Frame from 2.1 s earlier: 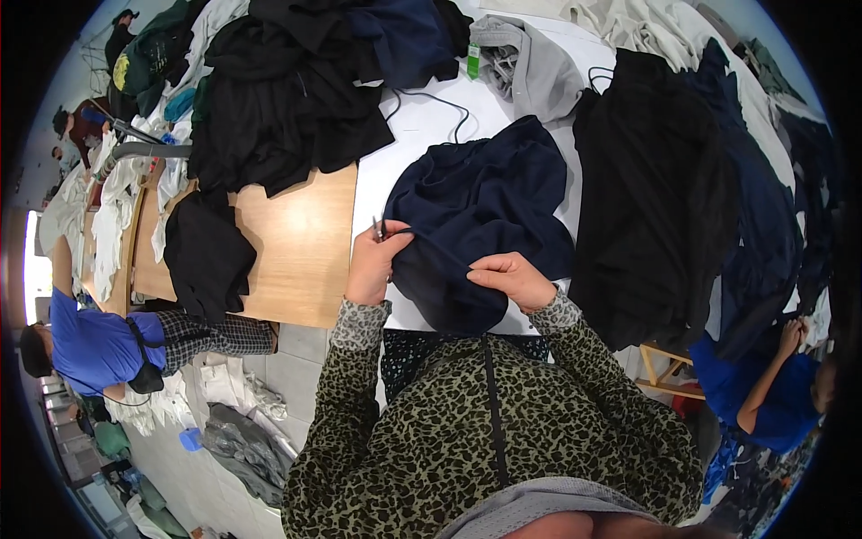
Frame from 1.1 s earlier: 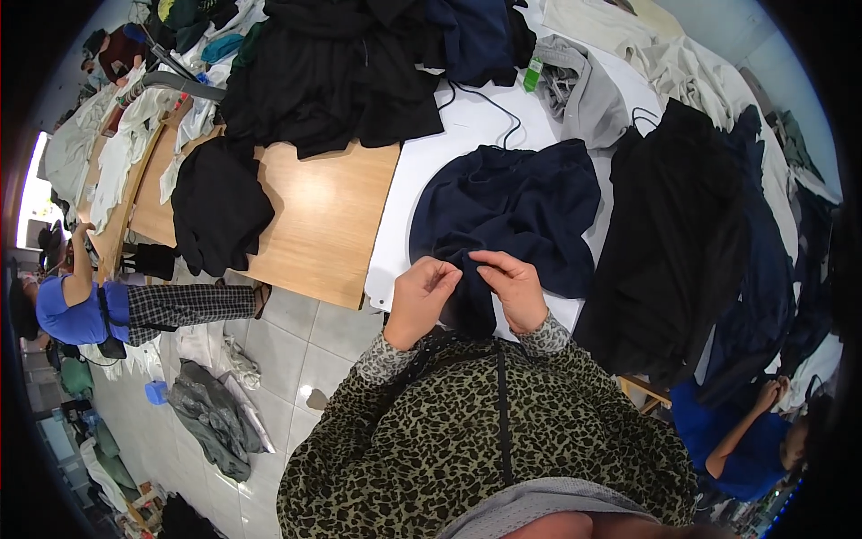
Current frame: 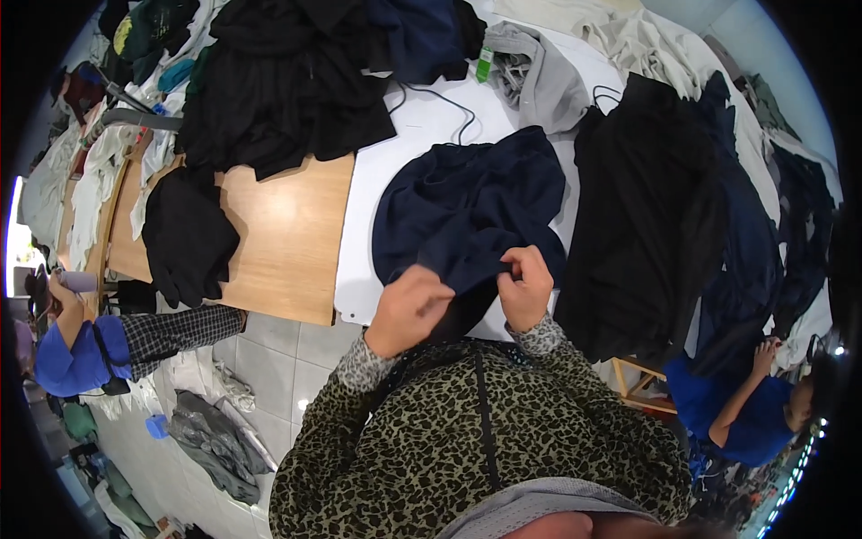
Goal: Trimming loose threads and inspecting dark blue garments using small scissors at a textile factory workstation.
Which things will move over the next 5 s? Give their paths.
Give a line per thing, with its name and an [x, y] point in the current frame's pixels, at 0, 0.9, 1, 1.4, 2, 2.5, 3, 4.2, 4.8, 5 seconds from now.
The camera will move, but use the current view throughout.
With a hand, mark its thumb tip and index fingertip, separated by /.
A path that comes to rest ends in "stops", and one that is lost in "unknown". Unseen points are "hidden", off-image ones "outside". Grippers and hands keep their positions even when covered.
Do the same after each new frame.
small red-handled thread snips: hidden hidden hidden hidden [436, 295] [427, 268] [435, 275] [435, 289] [427, 295] [450, 281]
left hand: [441, 297]/[444, 288] [441, 301]/[439, 287] [446, 292]/[443, 278] [454, 269]/[453, 270] [457, 290]/[454, 276] [448, 274]/[448, 277] [451, 273]/[451, 275] [453, 284]/[453, 284] [450, 289]/[451, 293] [459, 273]/[459, 272]
right hand: [503, 268]/[500, 258] [494, 272]/[498, 236] [489, 274]/[493, 238] [482, 276]/[489, 240] [484, 275]/[490, 240] [480, 279]/[485, 244] [478, 281]/[482, 246] [483, 274]/[480, 254] [477, 280]/[489, 261] [478, 277]/[491, 257]

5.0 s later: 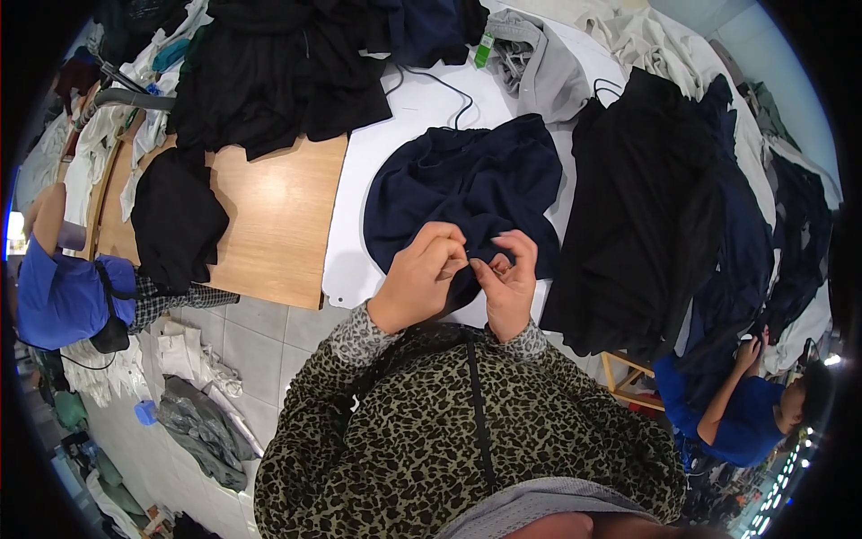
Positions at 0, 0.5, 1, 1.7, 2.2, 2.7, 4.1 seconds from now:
small red-handled thread snips: [446, 267] [437, 232] [450, 268] [455, 267] [454, 268] [447, 260] [456, 262]
left hand: [456, 258]/[456, 257] [451, 239]/[444, 217] [452, 284]/[444, 257] [456, 283]/[449, 258] [453, 284]/[448, 256] [460, 263]/[456, 246] [468, 263]/[458, 260]
right hand: [474, 263]/[489, 243] [475, 252]/[469, 251] [480, 246]/[474, 250] [478, 251]/[477, 251] [477, 252]/[475, 252] [477, 258]/[483, 231] [475, 266]/[471, 253]

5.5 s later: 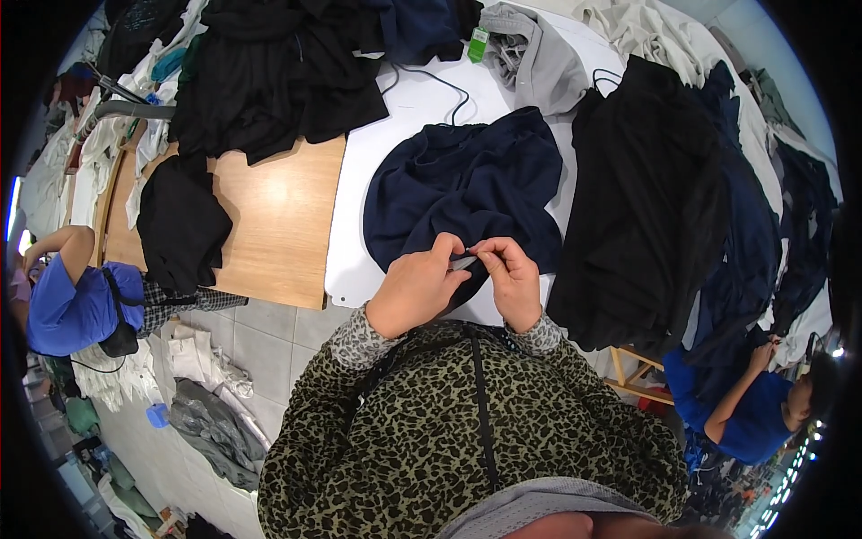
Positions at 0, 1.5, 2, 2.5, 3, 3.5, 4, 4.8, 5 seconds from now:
small red-handled thread snips: [459, 264] [427, 256] [415, 245] [431, 269] [434, 271] [438, 273] [441, 274] [449, 283] [424, 262]
left hand: [466, 273]/[454, 248] [452, 262]/[451, 264] [442, 239]/[437, 230] [448, 262]/[442, 256] [437, 250]/[433, 249] [445, 246]/[439, 242] [445, 291]/[437, 260] [454, 299]/[440, 272] [440, 284]/[434, 246]
right hand: [483, 252]/[481, 248] [476, 269]/[468, 227] [479, 254]/[473, 217] [474, 259]/[468, 226] [476, 259]/[468, 234] [465, 266]/[458, 255] [469, 250]/[463, 250] [466, 256]/[460, 256] [475, 247]/[467, 242]

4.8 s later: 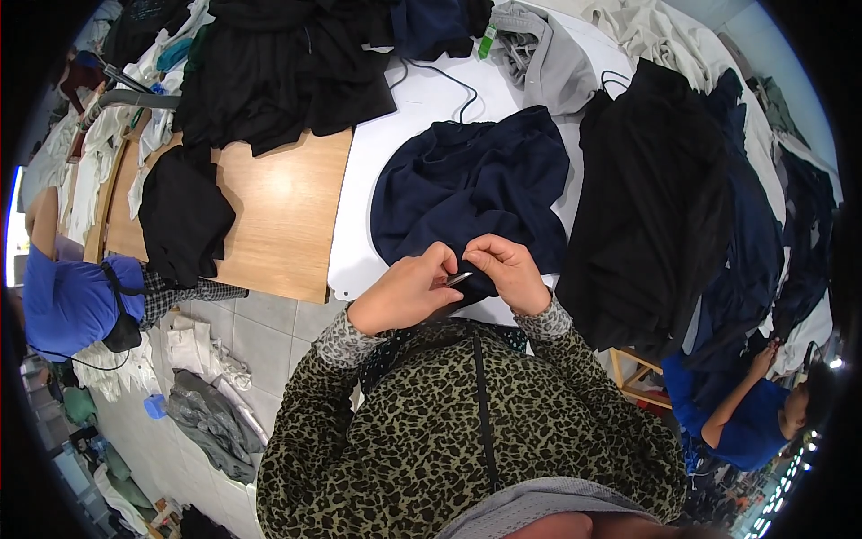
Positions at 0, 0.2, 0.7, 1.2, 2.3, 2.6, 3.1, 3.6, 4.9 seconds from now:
small red-handled thread snips: [454, 280] [430, 259] [417, 236] [420, 228] [442, 247] [450, 254] [454, 255] [469, 271] [452, 287]
left hand: [458, 296]/[445, 269] [445, 280]/[440, 243] [447, 248]/[444, 247] [447, 237]/[448, 237] [450, 267]/[444, 226] [455, 270]/[442, 243] [458, 268]/[445, 244] [476, 279]/[475, 259] [446, 284]/[458, 263]
right hand: [471, 253]/[465, 253] [481, 245]/[473, 239] [484, 276]/[473, 243] [482, 269]/[468, 235] [488, 246]/[477, 218] [485, 247]/[477, 215] [482, 253]/[477, 217] [484, 246]/[475, 215] [519, 237]/[521, 201]

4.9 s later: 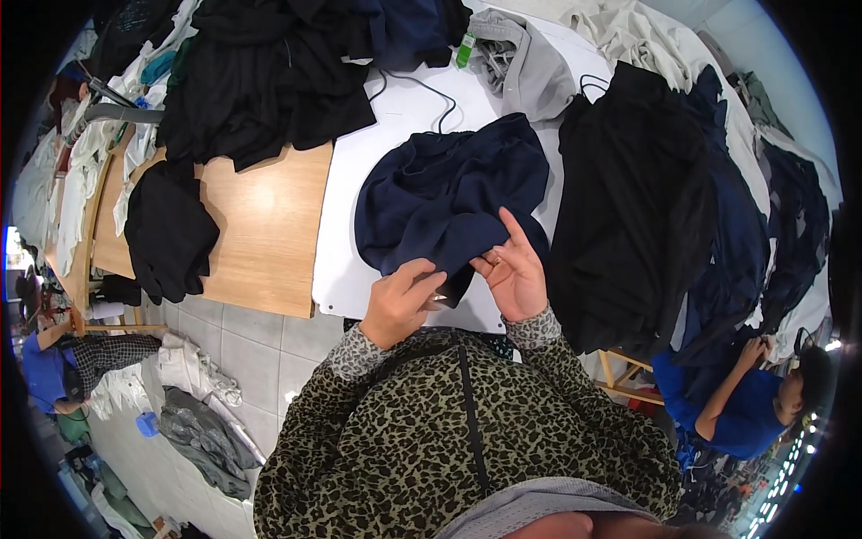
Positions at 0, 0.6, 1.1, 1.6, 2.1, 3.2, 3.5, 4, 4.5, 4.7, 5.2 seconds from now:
small red-handled thread snips: [436, 298] [427, 274] [419, 251] [419, 255] [428, 253] [423, 249] [425, 250] [426, 250] [424, 250] [418, 251] [426, 254]
left hand: [430, 294]/[441, 274] [428, 283]/[439, 270] [445, 255]/[443, 261] [442, 254]/[439, 265] [453, 259]/[451, 253] [449, 260]/[447, 252] [451, 261]/[447, 256] [448, 260]/[446, 255] [444, 261]/[448, 256] [442, 260]/[446, 252] [452, 262]/[448, 258]
right hand: [501, 245]/[502, 209] [481, 258]/[519, 216] [465, 269]/[506, 217] [469, 268]/[509, 222] [467, 273]/[511, 221] [469, 270]/[510, 217] [465, 273]/[503, 217] [466, 272]/[508, 212] [467, 272]/[507, 213] [471, 272]/[503, 217] [469, 270]/[495, 217]

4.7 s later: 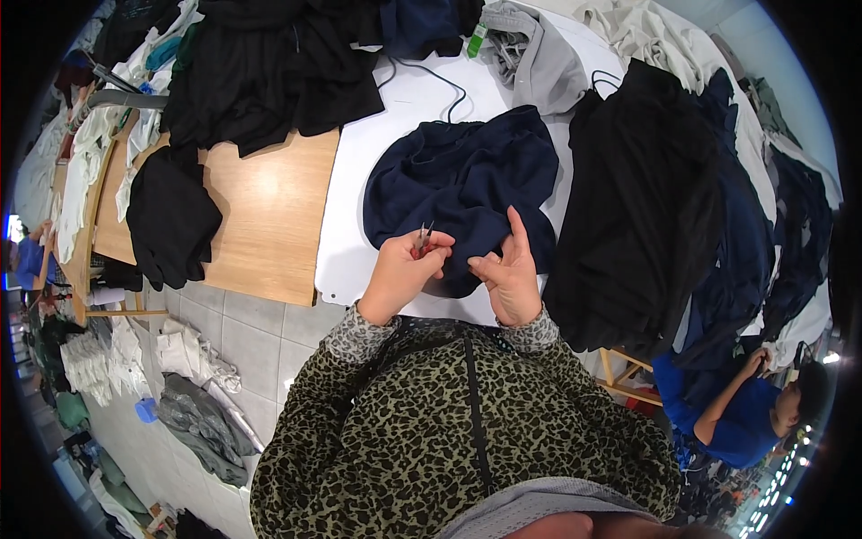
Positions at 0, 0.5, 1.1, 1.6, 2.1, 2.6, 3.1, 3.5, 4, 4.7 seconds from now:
small red-handled thread snips: [423, 241] [431, 244] [441, 248] [441, 260] [443, 259] [442, 260] [438, 260] [429, 246] [439, 236] [431, 266]
left hand: [447, 252]/[452, 243] [457, 253]/[454, 249] [450, 269]/[443, 233] [443, 277]/[434, 247] [443, 275]/[435, 245] [443, 275]/[437, 246] [440, 274]/[435, 245] [458, 251]/[448, 231] [470, 249]/[463, 222] [454, 260]/[439, 249]
right hand: [476, 264]/[510, 209] [474, 262]/[502, 209] [480, 251]/[481, 220] [474, 257]/[466, 225] [475, 257]/[467, 224] [473, 255]/[468, 224] [472, 257]/[467, 223] [480, 250]/[494, 207] [485, 249]/[504, 209] [501, 241]/[520, 207]

